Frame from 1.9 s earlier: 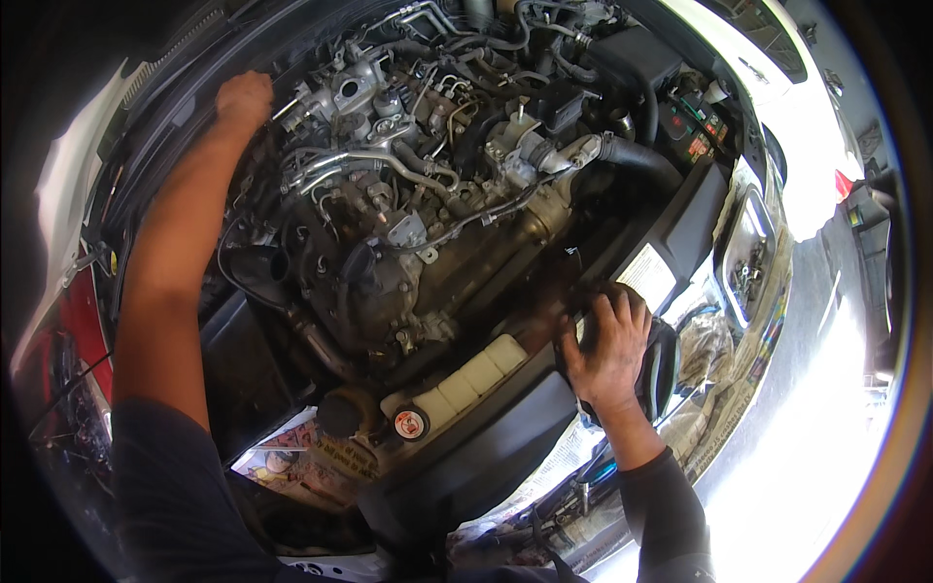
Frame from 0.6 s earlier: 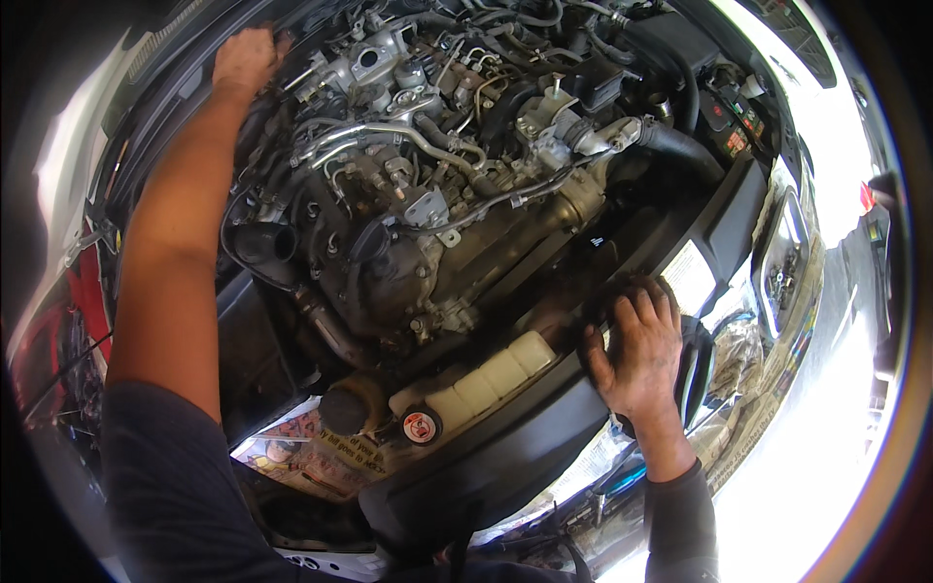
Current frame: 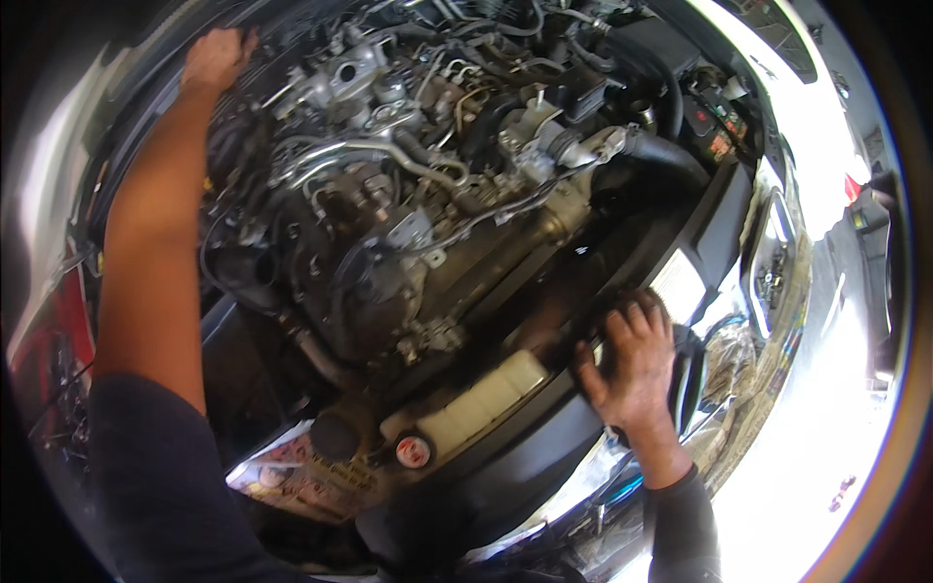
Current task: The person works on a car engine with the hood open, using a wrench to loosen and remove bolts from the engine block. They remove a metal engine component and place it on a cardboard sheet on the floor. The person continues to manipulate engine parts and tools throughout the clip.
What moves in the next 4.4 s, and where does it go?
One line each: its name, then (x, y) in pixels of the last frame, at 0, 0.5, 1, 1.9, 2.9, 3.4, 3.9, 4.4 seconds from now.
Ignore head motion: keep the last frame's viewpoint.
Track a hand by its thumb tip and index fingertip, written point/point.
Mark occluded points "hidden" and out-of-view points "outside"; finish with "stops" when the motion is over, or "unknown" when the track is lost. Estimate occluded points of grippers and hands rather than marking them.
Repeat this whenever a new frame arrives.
ratchet wrench with black handle: (271, 96) (252, 104) (283, 93) (272, 121) (270, 112) (249, 113) (282, 111) (262, 117)
left hand: (258, 30)/(234, 43) (219, 31)/(208, 45) (267, 93)/(242, 85) (230, 90)/(234, 97) (251, 63)/(239, 61) (228, 24)/(219, 38) (266, 89)/(255, 83) (245, 77)/(244, 89)

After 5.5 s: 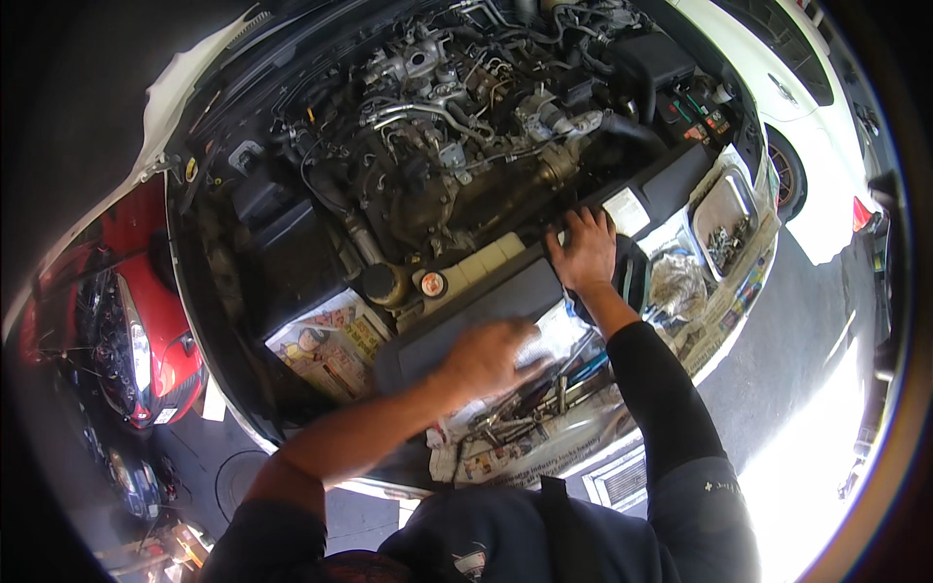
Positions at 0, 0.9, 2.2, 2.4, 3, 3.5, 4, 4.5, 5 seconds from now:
left hand: (542, 350)/(524, 322) (396, 90)/(372, 75) (390, 79)/(371, 74) (377, 73)/(369, 77) stops
right hand: (552, 228)/(567, 221) (546, 232)/(559, 215) (435, 269)/(444, 257) (435, 269)/(444, 257) (434, 265)/(443, 254) stops

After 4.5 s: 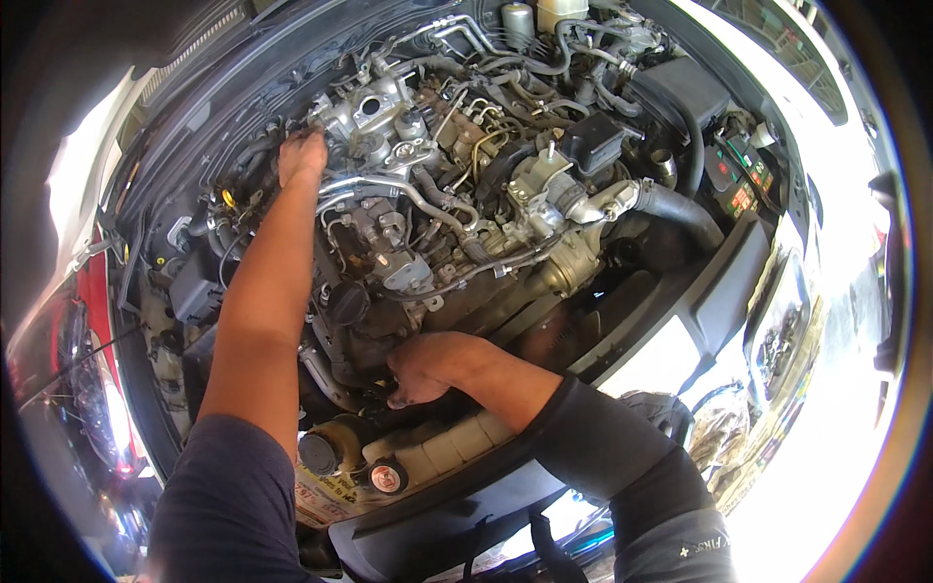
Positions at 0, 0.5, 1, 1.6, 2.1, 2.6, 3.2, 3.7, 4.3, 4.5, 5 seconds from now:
left hand: (317, 126)/(307, 128) (321, 126)/(311, 131) (326, 126)/(307, 134) (288, 116)/(289, 119) (312, 106)/(296, 118) (307, 101)/(297, 108) (310, 107)/(308, 106) (315, 107)/(307, 108) (309, 106)/(304, 108) stops

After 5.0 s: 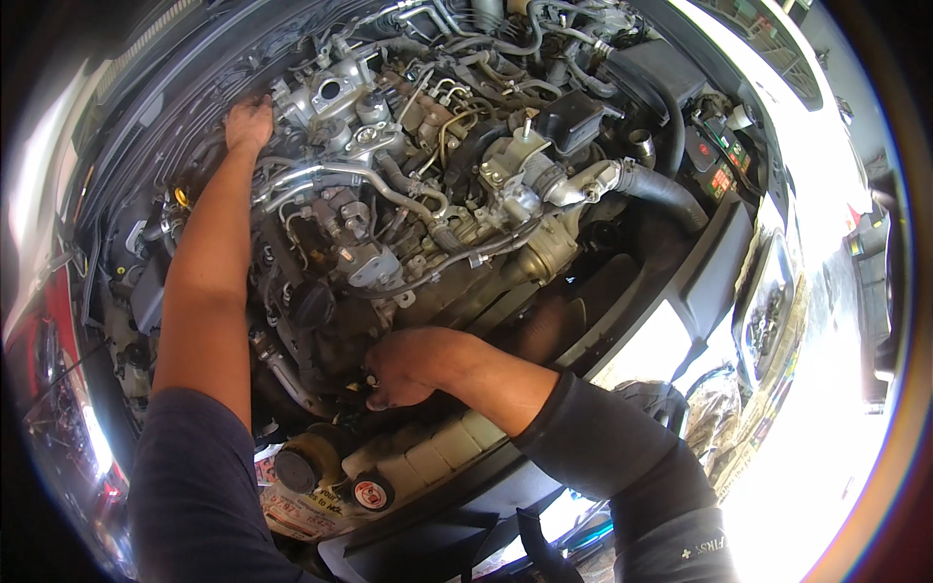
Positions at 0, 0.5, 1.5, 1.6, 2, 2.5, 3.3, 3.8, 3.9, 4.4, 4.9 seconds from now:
left hand: (267, 96)/(256, 99) (268, 96)/(261, 97) (262, 95)/(258, 101) (263, 96)/(252, 102) (265, 91)/(252, 102) (262, 94)/(248, 98) (243, 106)/(231, 114) (773, 333)/(770, 325) (767, 331)/(767, 319) (486, 528)/(526, 489) outside
right hand: (373, 408)/(389, 378) (374, 408)/(390, 379) (372, 408)/(382, 377) (372, 409)/(383, 377) (372, 408)/(383, 380) (370, 408)/(382, 379) (347, 398)/(344, 380) (328, 361)/(322, 361) (322, 363)/(316, 359) (332, 373)/(349, 359) (246, 369)/(285, 351)

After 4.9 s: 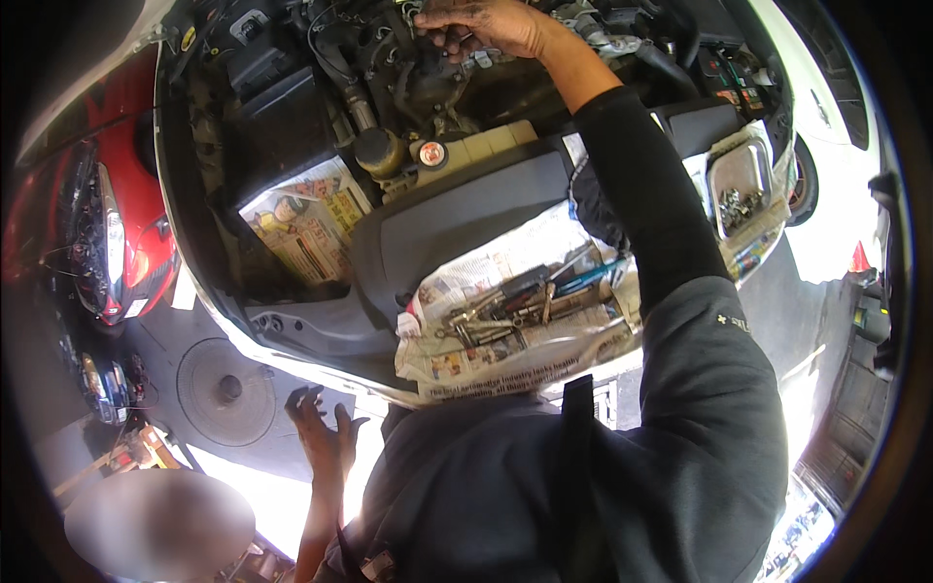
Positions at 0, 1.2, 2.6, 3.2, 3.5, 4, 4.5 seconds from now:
ratchet wrench with black handle: (510, 293) (472, 314) outside outside (511, 172) (529, 288) (529, 288)
left hand: (336, 411)/(318, 388) (462, 318)/(461, 301) (459, 234)/(434, 190) (457, 229)/(428, 188) (453, 224)/(419, 185) (444, 215)/(412, 179) outside
right hand: (417, 21)/(426, 37) (470, 323)/(473, 298) outside outside (516, 182)/(516, 161) (549, 180)/(566, 149) (549, 118)/(577, 102)

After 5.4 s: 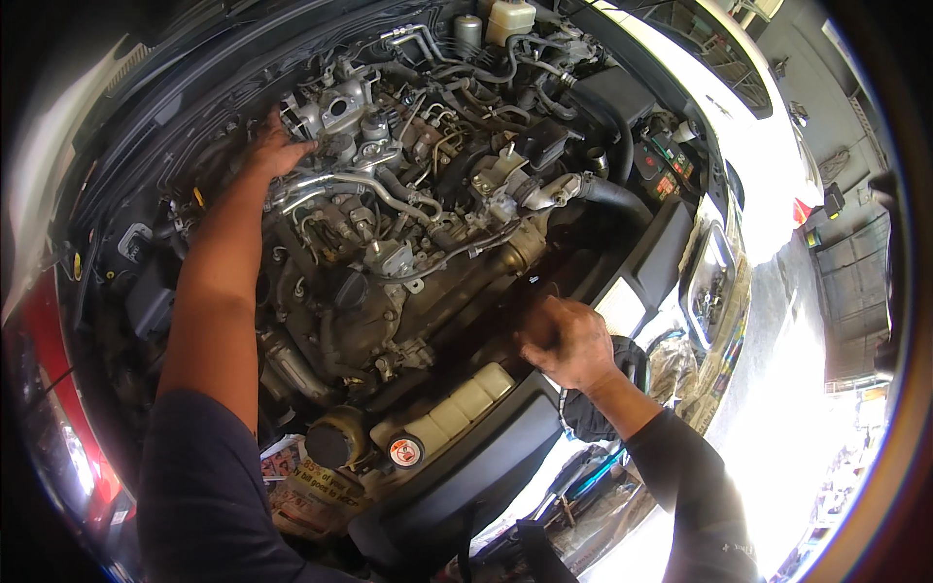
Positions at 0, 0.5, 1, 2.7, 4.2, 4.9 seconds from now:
metal engine valve housing: (300, 118) hidden hidden outside outside outside
right hand: (522, 342)/(544, 309) (500, 342)/(519, 295) (498, 333)/(512, 312) (542, 219)/(524, 207) (559, 574)/(548, 567) (543, 570)/(539, 560)

